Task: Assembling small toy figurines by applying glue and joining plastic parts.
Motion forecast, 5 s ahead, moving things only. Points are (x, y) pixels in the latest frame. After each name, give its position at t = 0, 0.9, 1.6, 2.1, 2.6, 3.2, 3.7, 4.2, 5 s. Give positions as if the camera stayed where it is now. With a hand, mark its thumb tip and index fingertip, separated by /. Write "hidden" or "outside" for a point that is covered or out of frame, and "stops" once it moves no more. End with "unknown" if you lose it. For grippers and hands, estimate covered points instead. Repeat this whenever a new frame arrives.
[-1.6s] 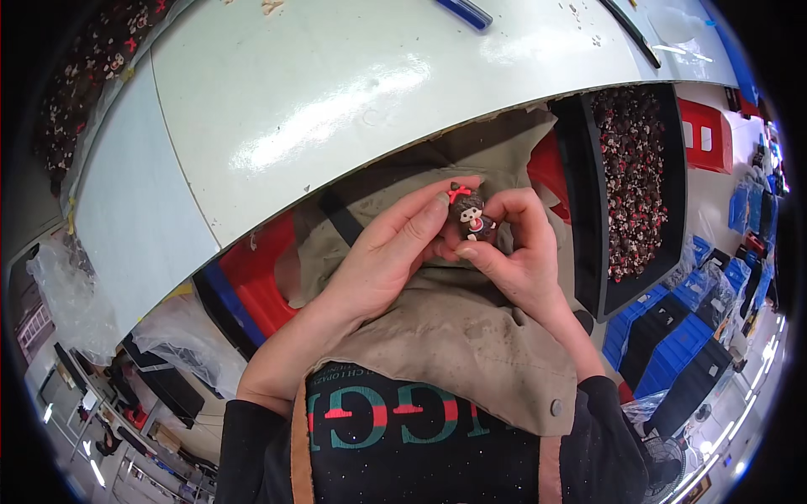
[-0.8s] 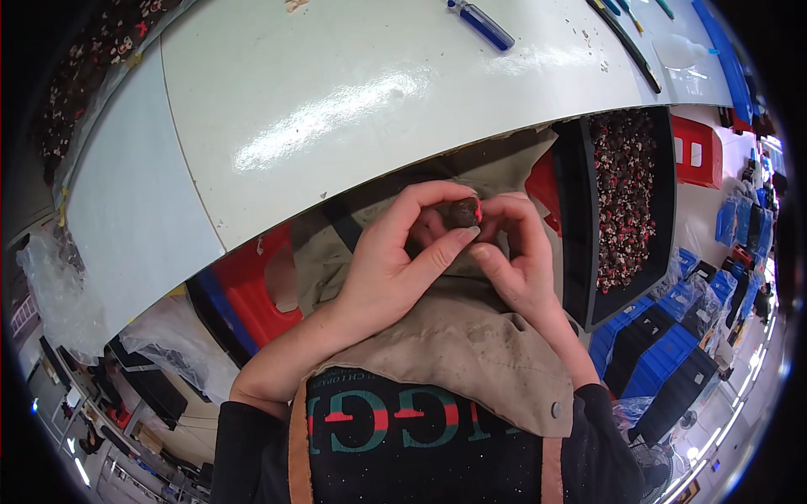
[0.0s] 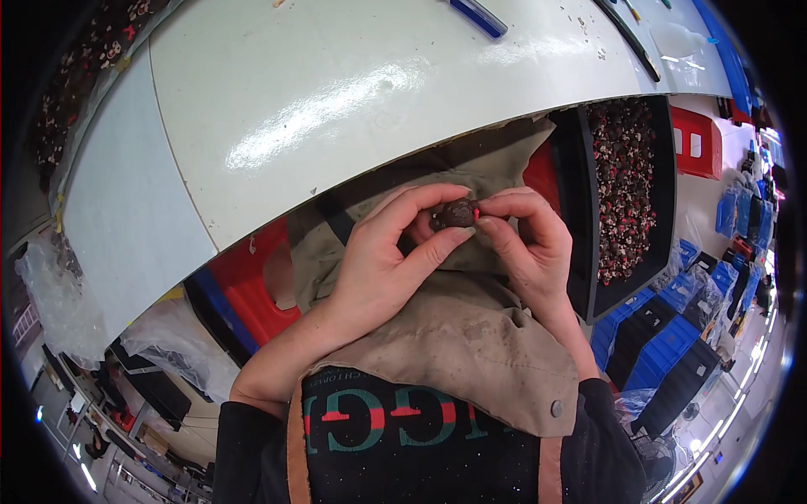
brown doll figurine with red bow: (455, 214) (447, 218) (326, 96) (311, 100) (299, 112) (308, 108) (310, 108) (325, 102) (335, 115)
white glue bottle with blue nozzle: (676, 35) (676, 35) (673, 42) (717, 75) (591, 133) (566, 122) (577, 21) outside outside
left hand: (458, 239)/(459, 196) (428, 231)/(443, 185) (275, 103)/(315, 46) (252, 111)/(307, 57) (244, 129)/(287, 67) (255, 124)/(293, 58) (245, 112)/(306, 57) (255, 102)/(318, 48) (277, 103)/(334, 66)
right hand: (485, 223)/(486, 205) (491, 206)/(502, 186) (662, 27)/(667, 37) (694, 78)/(690, 49) (553, 232)/(598, 120) (531, 204)/(572, 104) (550, 44)/(554, 9) outside (386, 165)/(363, 126)

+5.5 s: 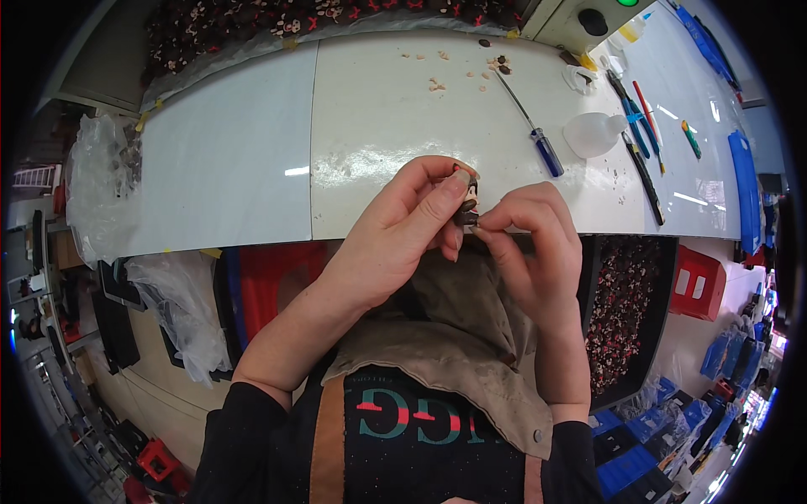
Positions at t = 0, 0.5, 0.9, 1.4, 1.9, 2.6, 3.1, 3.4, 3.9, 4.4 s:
brown doll figurine with red bow: (468, 202) (458, 183) (451, 185) (456, 172) (462, 155) (489, 147) (511, 140) (515, 136) (435, 153) (409, 150)
tiny beige doll limb: hidden hidden hidden hidden hidden hidden hidden hidden (575, 139) (480, 160)
left hand: (453, 174)/(473, 173) (451, 182)/(454, 156) (464, 209)/(451, 160) (454, 189)/(465, 138) (471, 175)/(461, 134) (488, 160)/(488, 105) (512, 139)/(509, 113) (505, 124)/(507, 103) (411, 130)/(431, 119) (391, 128)/(412, 111)
right hand: (483, 232)/(494, 222) (478, 212)/(500, 201) (466, 205)/(473, 206) (492, 168)/(477, 187) (502, 160)/(493, 188) (522, 152)/(497, 169) (548, 149)/(525, 173) (555, 148)/(531, 171) (571, 143)/(542, 159) (480, 168)/(491, 159)

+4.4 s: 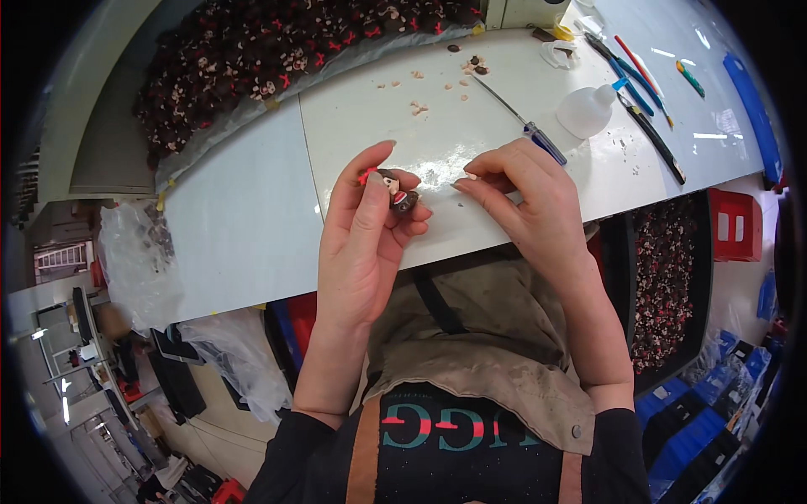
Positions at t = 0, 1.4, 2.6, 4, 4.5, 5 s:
brown doll figurine with red bow: (392, 192) (423, 193) (377, 189) (369, 188) (362, 198) (379, 209)
white glue bottle with blue nozzle: (586, 110) (586, 110) (586, 110) (586, 110) (585, 118) (575, 238)
left hand: (366, 177)/(387, 149) (453, 190)/(450, 186) (353, 174)/(365, 131) (333, 187)/(368, 155) (326, 197)/(358, 168) (351, 213)/(374, 178)
right hand: (473, 184)/(482, 172) (480, 197)/(489, 177) (479, 180)/(480, 176) (619, 98)/(617, 75) (555, 137)/(557, 108) (523, 285)/(572, 215)

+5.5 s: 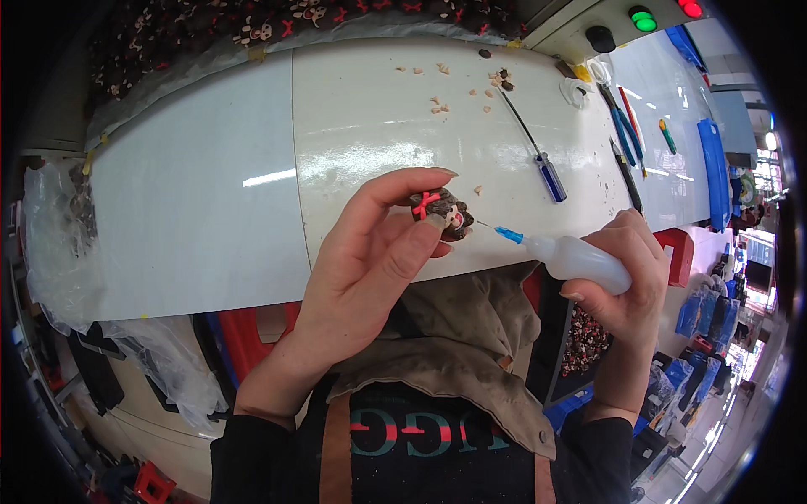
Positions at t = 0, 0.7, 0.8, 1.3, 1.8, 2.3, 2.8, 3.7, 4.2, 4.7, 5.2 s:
brown doll figurine with red bow: (443, 213) (440, 203) (435, 198) (439, 195) (431, 203) (442, 212) (448, 218) (459, 232) (456, 220) (453, 219) (458, 208)
white glue bottle with blue nozzle: (581, 262) (619, 212) (622, 166) (600, 139) stops
tiny beige doll limb: (478, 189) (478, 189) (478, 189) (478, 189) (491, 198) (500, 223) (491, 226) (491, 219) (492, 224) (481, 220) (471, 217)
left hand: (428, 227)/(438, 174) (424, 214)/(440, 167) (414, 200)/(428, 160) (419, 192)/(430, 153) (411, 205)/(426, 164) (420, 220)/(437, 171) (440, 242)/(448, 183) (448, 261)/(456, 203) (440, 240)/(448, 187) (433, 217)/(447, 181) (440, 202)/(450, 154)
right hand: (549, 298)/(587, 249) (605, 226)/(611, 195) (608, 180)/(612, 154) (596, 185)/(611, 166) (497, 207)/(500, 195) (497, 233)/(487, 203) (485, 241)/(492, 218) (474, 242)/(496, 219) (477, 242)/(489, 215) (483, 240)/(487, 212) (505, 236)/(520, 214)

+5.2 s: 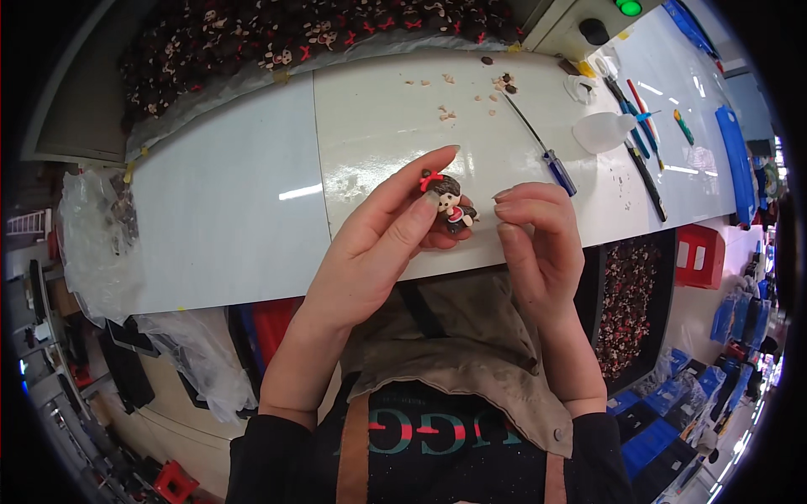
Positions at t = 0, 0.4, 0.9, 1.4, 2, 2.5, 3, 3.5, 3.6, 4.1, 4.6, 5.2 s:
brown doll figurine with red bow: (448, 203) (423, 191) (410, 185) (407, 196) (412, 205) (413, 203) (414, 202) (374, 192) (360, 189) (353, 190) stops
white glue bottle with blue nozzle: (603, 131) (603, 131) (599, 129) (595, 248) (553, 248) (553, 249) (586, 231) (603, 133) (600, 132) (587, 130) stops
tiny beige doll limb: (469, 213) (456, 195) (434, 181) (411, 189) hidden hidden (417, 197) (383, 189) (369, 184) (350, 185) (345, 192) (351, 197)
left hand: (427, 197)/(442, 156) (400, 190)/(415, 145) (376, 178)/(398, 151) (385, 207)/(399, 162) (406, 226)/(409, 172) (410, 226)/(413, 171) (400, 215)/(410, 170) (337, 190)/(368, 161) (325, 187)/(353, 158) (317, 190)/(347, 159) (324, 193)/(352, 160) (326, 195)/(353, 162)
right hand: (498, 228)/(505, 205) (680, 179)/(699, 160) (595, 142)/(603, 119) (555, 291)/(592, 226) (520, 286)/(557, 236) (520, 284)/(557, 234) (568, 260)/(579, 217) (592, 146)/(595, 125) (588, 141)/(594, 119) (459, 132)/(454, 120) (458, 154)/(465, 147) (466, 134)/(475, 134)

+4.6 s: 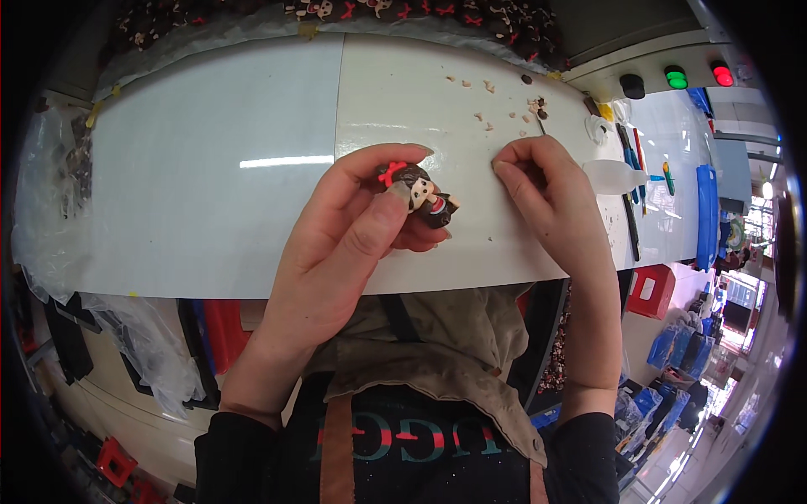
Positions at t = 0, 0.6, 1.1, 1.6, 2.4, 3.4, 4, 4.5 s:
brown doll figurine with red bow: (419, 194) (419, 196) (422, 196) (436, 193) stops
tiny beige doll limb: hidden hidden hidden hidden hidden (557, 176) (505, 193) (505, 205)
left hand: (387, 186)/(412, 150) (389, 190)/(414, 154) (393, 186)/(416, 152) (410, 184)/(425, 150) (403, 187)/(420, 149) stops
right hand: (506, 169)/(510, 163) (518, 150)/(521, 152) (533, 163)/(532, 154) (533, 155)/(532, 144) (538, 134)/(539, 123) (574, 166)/(560, 156) (518, 200)/(526, 187) (518, 213)/(526, 194)

